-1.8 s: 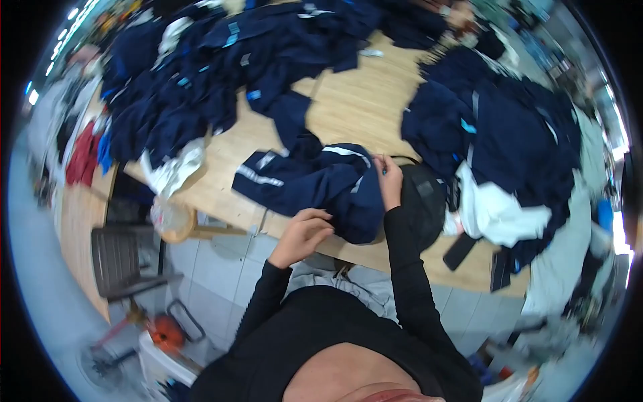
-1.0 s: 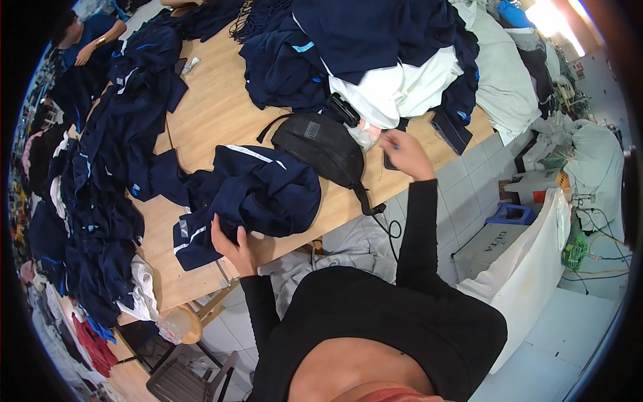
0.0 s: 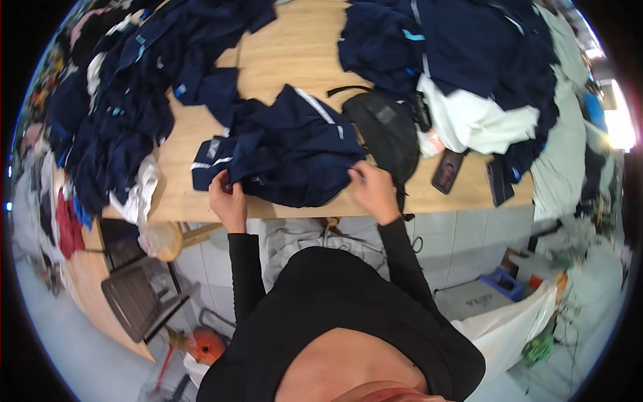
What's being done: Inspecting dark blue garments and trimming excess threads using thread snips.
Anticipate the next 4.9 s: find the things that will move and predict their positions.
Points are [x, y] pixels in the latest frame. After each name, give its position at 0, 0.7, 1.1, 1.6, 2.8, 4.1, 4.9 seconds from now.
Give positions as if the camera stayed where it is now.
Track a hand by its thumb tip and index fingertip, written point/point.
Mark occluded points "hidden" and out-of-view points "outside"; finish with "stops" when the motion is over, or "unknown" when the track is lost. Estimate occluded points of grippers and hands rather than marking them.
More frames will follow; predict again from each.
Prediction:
navy garment with white stripes: [286, 153] [267, 161] [273, 157] [245, 145] [245, 145] [267, 154] [252, 160]
blue-handled thread snips: hidden [334, 174] [346, 158] [410, 71] [344, 158] [362, 176] [368, 174]
left hand: [234, 182]/[226, 173] [216, 200]/[209, 193] [244, 188]/[229, 171] [243, 203]/[208, 183] [288, 169]/[196, 160] [256, 184]/[237, 163] [259, 184]/[237, 165]
right hand: [351, 172]/[356, 171] [325, 173]/[331, 161] [343, 160]/[339, 146] [352, 32]/outside [331, 159]/[338, 132] [355, 172]/[358, 167] [359, 167]/[361, 164]

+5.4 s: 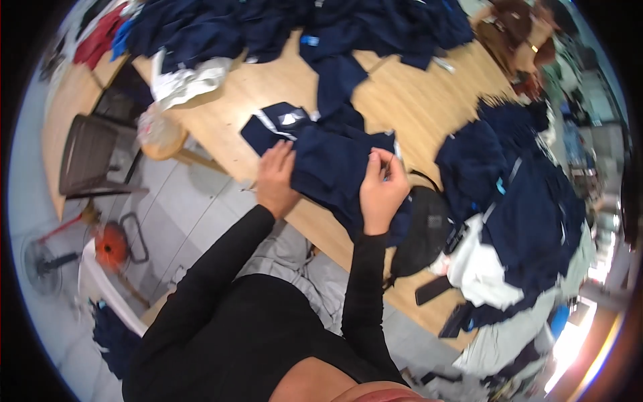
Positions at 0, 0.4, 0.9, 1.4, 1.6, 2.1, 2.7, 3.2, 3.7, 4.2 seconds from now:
navy garment with white stripes: [334, 166] [315, 148] [326, 142] [336, 215] [348, 254] [367, 281] [372, 290] [380, 296] [373, 291] [371, 279]
blue-handled thread snips: [384, 172] [334, 125] [368, 129] [392, 182] [400, 217] [389, 254] [409, 252] [367, 277] [369, 284] [356, 264]
left hand: [295, 180]/[293, 152] [299, 181]/[292, 149] [306, 182]/[294, 150] [301, 195]/[297, 175] [288, 241]/[305, 226] [357, 235]/[345, 215] [339, 249]/[334, 224] [339, 255]/[340, 234] [333, 245]/[335, 242] [324, 249]/[323, 245]
right hand: [373, 155]/[374, 155] [326, 127]/[329, 118] [344, 117]/[347, 121] [377, 169]/[375, 179] [384, 205]/[385, 213] [369, 245]/[370, 249] [393, 238]/[393, 239] [350, 253]/[354, 248] [355, 268]/[364, 268] [342, 259]/[360, 254]

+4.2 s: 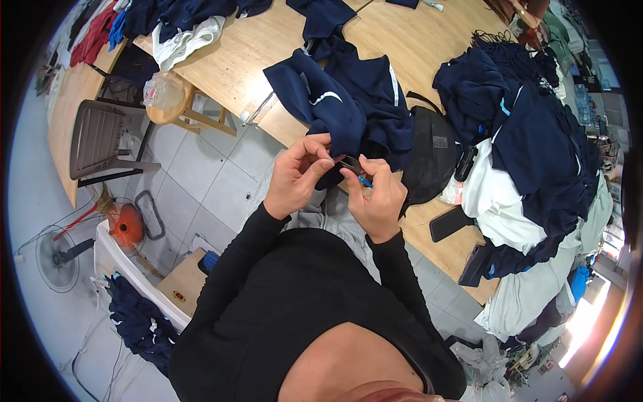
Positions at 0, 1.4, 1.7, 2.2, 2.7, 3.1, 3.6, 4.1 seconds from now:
blue-handled thread snips: [359, 175] [406, 139] [410, 137] [384, 182] [359, 199] [373, 171] [362, 158] [413, 187]
left hand: [325, 161]/[324, 158] [208, 125]/[189, 106] [334, 177]/[330, 172] [338, 154]/[317, 136] [347, 159]/[345, 150] [336, 156]/[332, 154] [345, 161]/[340, 158] [325, 147]/[318, 108]
right hand: [343, 170]/[362, 162] [387, 128]/[388, 132] [393, 123]/[391, 127] [363, 160]/[368, 141] [349, 190]/[353, 179] [364, 165]/[382, 157] [357, 161]/[368, 163] [393, 165]/[396, 170]

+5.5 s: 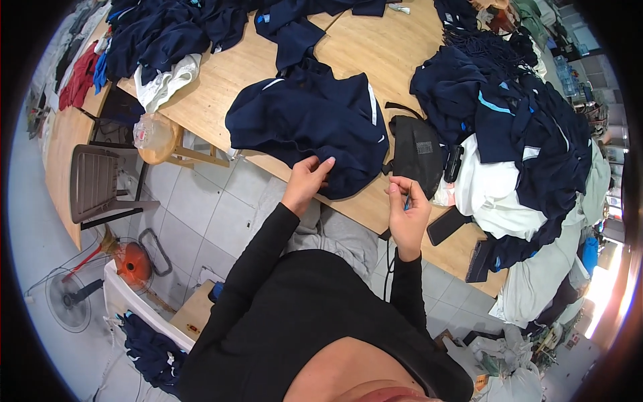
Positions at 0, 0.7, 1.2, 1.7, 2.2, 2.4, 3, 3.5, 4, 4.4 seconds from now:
navy garment with white stripes: [316, 126] [291, 127] [299, 120] [308, 130] [307, 134] [306, 133] [306, 140] [307, 145] [297, 143] [298, 142]
blue-handled thread snips: [407, 201] [393, 195] [388, 197] [411, 201] [366, 168] [378, 173] [386, 176] [388, 185] [367, 179] [351, 177]
left hand: [328, 157]/[329, 166] [238, 156]/[238, 147] [293, 150]/[290, 134] [226, 143]/[223, 134] [323, 193]/[322, 181] [301, 179]/[300, 174] [249, 157]/[255, 149] [259, 157]/[289, 164] [242, 166]/[259, 150] [236, 166]/[252, 149]
right hand: [393, 184]/[391, 180] [378, 182]/[378, 177] [377, 187]/[378, 183] [403, 186]/[401, 184] [364, 163]/[369, 151] [361, 161]/[365, 160] [369, 165]/[372, 181] [392, 161]/[382, 169] [341, 174]/[343, 164] [333, 171]/[335, 166]

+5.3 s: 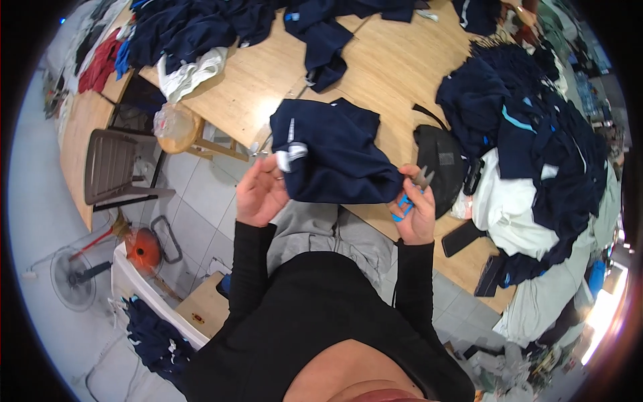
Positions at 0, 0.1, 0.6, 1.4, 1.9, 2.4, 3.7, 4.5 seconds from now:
navy garment with white stripes: [334, 153] [338, 155] [336, 155] [329, 148] [341, 157] [338, 157] [346, 164] [344, 158]
blue-handled thread snips: [414, 191] [417, 194] [411, 195] [403, 208] [410, 221] [413, 222] [423, 331] [410, 234]
left hand: [255, 160]/[287, 150] [265, 158]/[303, 150] [296, 180]/[314, 151] [333, 183]/[337, 171] [333, 184]/[328, 186] [330, 184]/[323, 182] [336, 195]/[313, 174] [340, 204]/[342, 185]
right hand: [408, 181]/[403, 169] [412, 181]/[405, 170] [403, 182]/[401, 173] [373, 194]/[370, 179] [374, 206]/[377, 204] [383, 201]/[382, 197] [484, 383]/[474, 367] [372, 221]/[380, 213]

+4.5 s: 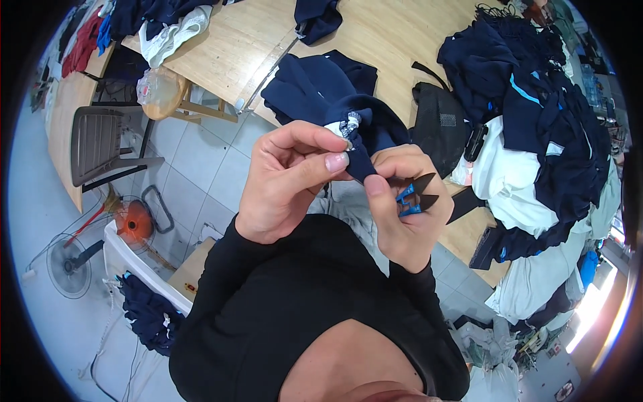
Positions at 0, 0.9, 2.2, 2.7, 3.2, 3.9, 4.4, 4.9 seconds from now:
navy garment with white stripes: [337, 106] [333, 105] [330, 101] [329, 103] [332, 104] [315, 97] [323, 91] [323, 91]
blue-handled thread snips: [412, 198] [423, 202] [416, 184] [406, 190] [409, 198] [482, 177] [413, 187] [404, 174]
left hand: [330, 159]/[333, 136] [339, 175]/[337, 142] [335, 162]/[339, 139] [335, 168]/[336, 147] [334, 153]/[333, 131] [237, 83]/[225, 69] [270, 116]/[275, 111] [293, 126]/[300, 131]
right hand: [368, 180]/[378, 172] [369, 179]/[384, 163] [374, 160]/[379, 152] [358, 175]/[367, 156] [367, 179]/[373, 173] [463, 155]/[458, 152] [397, 169]/[394, 170] [382, 163]/[381, 164]

